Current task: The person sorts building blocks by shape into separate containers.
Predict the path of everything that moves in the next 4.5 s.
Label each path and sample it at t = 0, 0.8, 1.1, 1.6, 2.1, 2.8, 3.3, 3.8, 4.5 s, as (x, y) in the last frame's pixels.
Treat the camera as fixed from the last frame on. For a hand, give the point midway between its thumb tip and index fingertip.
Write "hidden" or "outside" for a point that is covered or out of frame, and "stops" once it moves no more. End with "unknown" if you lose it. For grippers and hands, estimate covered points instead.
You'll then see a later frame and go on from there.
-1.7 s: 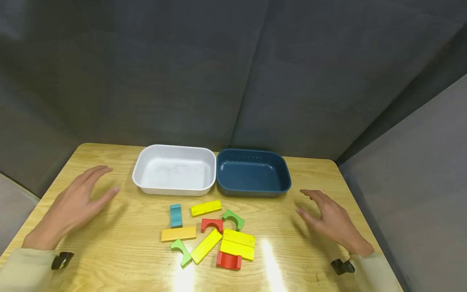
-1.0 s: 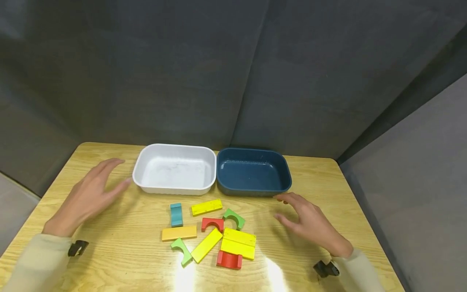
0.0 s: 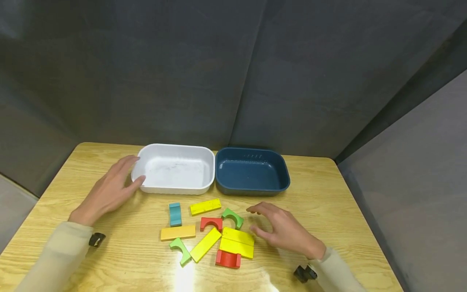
yellow rectangular block: (238, 236) (238, 236) (238, 236) (238, 236) (238, 236) (241, 236) (245, 236) (249, 235) (247, 229)
right hand: (255, 217) (250, 232) (248, 235) (247, 235) (248, 235) (250, 236) (253, 235) (258, 235) (257, 229)

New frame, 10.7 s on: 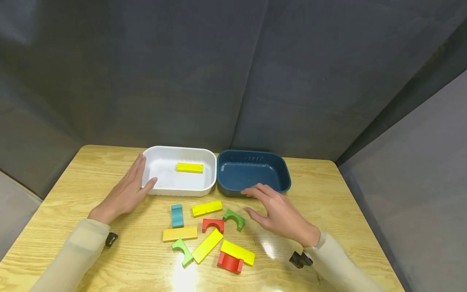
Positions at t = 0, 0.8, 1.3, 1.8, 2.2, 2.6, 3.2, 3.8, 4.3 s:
right hand: (250, 201) (257, 232) (252, 247) (248, 253) (246, 253) (246, 252) (248, 250) (250, 251) (252, 252)

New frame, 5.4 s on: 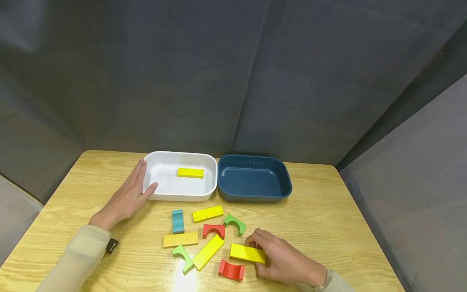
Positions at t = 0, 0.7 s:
yellow rectangular block: (248, 253) (238, 240)
right hand: (257, 254) (249, 240)

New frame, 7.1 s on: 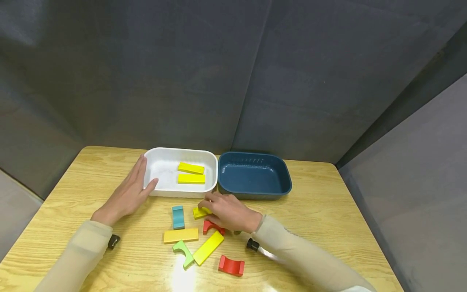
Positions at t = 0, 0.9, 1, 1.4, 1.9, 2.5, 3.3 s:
right hand: (211, 211) (210, 211) (211, 211) (212, 210) (214, 208) (214, 206) (211, 201)

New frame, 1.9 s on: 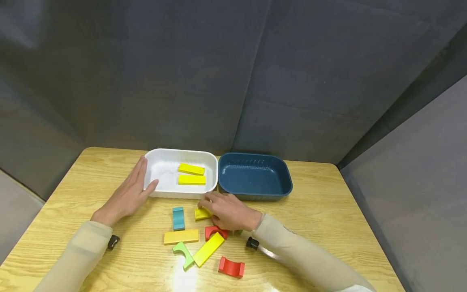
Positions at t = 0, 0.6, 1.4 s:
yellow rectangular block: (209, 212) (210, 209) (206, 202)

